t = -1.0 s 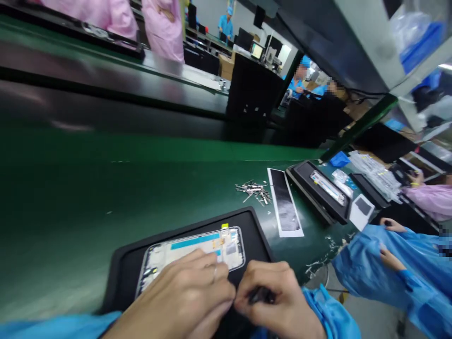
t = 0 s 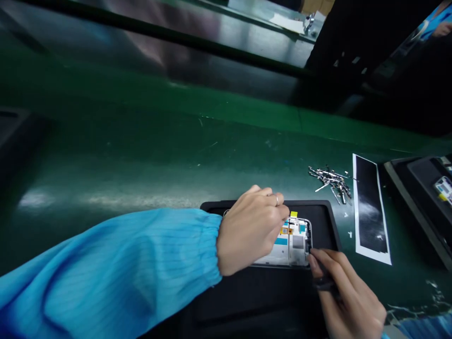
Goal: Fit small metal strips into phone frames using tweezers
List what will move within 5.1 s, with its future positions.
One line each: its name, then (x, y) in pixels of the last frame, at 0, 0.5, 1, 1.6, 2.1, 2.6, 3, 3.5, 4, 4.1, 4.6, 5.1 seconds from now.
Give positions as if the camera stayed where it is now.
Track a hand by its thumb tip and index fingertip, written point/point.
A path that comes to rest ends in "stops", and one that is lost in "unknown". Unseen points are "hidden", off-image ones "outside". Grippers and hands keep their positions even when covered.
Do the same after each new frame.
black tweezers: (325, 283) (304, 276) (299, 279) (294, 279) (291, 278) (293, 275) (292, 276) (294, 281) (293, 275) (290, 275) (282, 279) (280, 280)
left hand: (282, 218)/(281, 228) (293, 215)/(286, 227) (291, 214)/(286, 226) (290, 214)/(286, 225) (295, 215)/(289, 227) (300, 216)/(291, 225) (296, 214)/(289, 227) (289, 207)/(283, 225) (281, 209)/(276, 221) (281, 210)/(276, 222) (278, 209)/(276, 219) (272, 206)/(273, 216)
right hand: (318, 271)/(309, 256) (318, 268)/(297, 242) (314, 267)/(294, 242) (308, 262)/(293, 242) (309, 264)/(293, 243) (308, 264)/(295, 240) (308, 263)/(293, 240) (308, 263)/(290, 238) (307, 257)/(289, 236) (303, 260)/(288, 238) (291, 261)/(279, 238) (292, 261)/(279, 240)

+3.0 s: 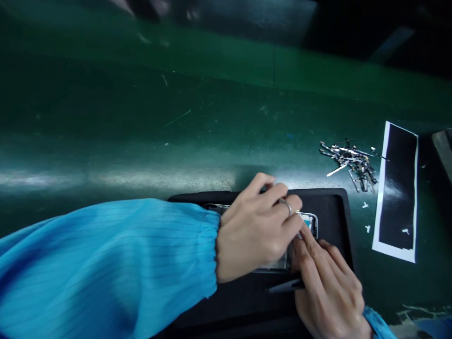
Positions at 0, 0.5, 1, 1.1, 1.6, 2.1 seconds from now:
black tweezers: (288, 285) (290, 295) (290, 286) (286, 286) (274, 292) (272, 292)
left hand: (298, 214)/(288, 225) (289, 201)/(280, 223) (279, 202)/(271, 217) (278, 204)/(271, 219) (275, 202)/(271, 215) (266, 200)/(267, 213)
right hand: (310, 269)/(293, 239) (310, 270)/(288, 238) (309, 264)/(287, 235) (304, 268)/(286, 238) (288, 268)/(274, 238) (290, 269)/(275, 239)

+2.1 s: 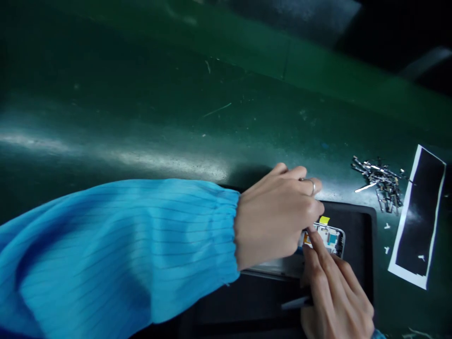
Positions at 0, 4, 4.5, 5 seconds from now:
black tweezers: (299, 302) outside outside outside
right hand: (317, 282)/(302, 249) outside outside/(439, 302) outside/(447, 297)

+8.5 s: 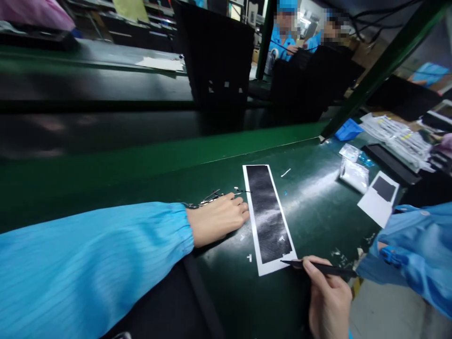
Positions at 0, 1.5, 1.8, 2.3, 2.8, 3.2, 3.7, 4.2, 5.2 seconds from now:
black tweezers: (320, 267) (328, 271) (326, 270) outside outside outside outside outside (281, 302)
small metal strip: hidden (245, 266) (244, 258) (250, 258) (244, 272) (243, 273) (240, 285) (230, 303) (194, 297)
small metal strip: hidden hidden hidden (267, 273) (256, 269) (252, 272) (254, 284) (258, 283) (252, 245)
left hand: (231, 219)/(237, 223) (259, 258)/(267, 243) (255, 256)/(262, 248) (263, 258)/(252, 251) (256, 268)/(245, 265) (251, 273)/(245, 277) (258, 324)/outside outside (214, 329)/outside
right hand: (308, 263)/(306, 263) (314, 270)/(316, 262) (306, 265)/(306, 256) (270, 301)/(267, 289) (260, 297)/(261, 288) (259, 300)/(252, 297) (266, 337)/(263, 309) outside/(259, 328) (259, 272)/(253, 273)

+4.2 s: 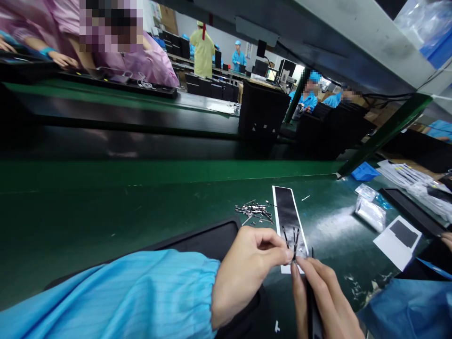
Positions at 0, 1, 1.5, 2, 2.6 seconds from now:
black tweezers: (313, 301) (304, 269) (283, 243) (293, 286) (314, 281)
small metal strip: (286, 238) (269, 234) (256, 225) (262, 232) (266, 247)
small metal strip: (295, 242) (286, 231) (267, 229) (270, 239) (281, 236)
left hand: (297, 254)/(293, 263) (279, 246)/(272, 256) (263, 233)/(262, 241) (270, 247)/(265, 257) (270, 262)/(263, 273)
right hand: (299, 272)/(296, 260) (290, 249)/(286, 249) (274, 233)/(270, 235) (272, 263)/(266, 258) (282, 254)/(280, 264)

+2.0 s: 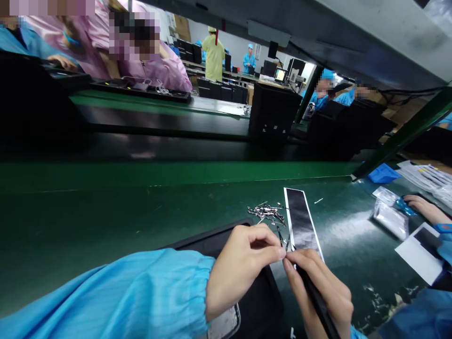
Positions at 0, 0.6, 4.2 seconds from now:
black tweezers: (315, 295) (336, 291) hidden
small metal strip: (280, 237) (285, 253) (186, 277)
small metal strip: (288, 244) (299, 241) hidden
left hand: (289, 253)/(285, 262) (290, 268)/(283, 279) (184, 281)/(186, 289)
right hand: (290, 269)/(285, 264) (300, 259)/(298, 270) unknown

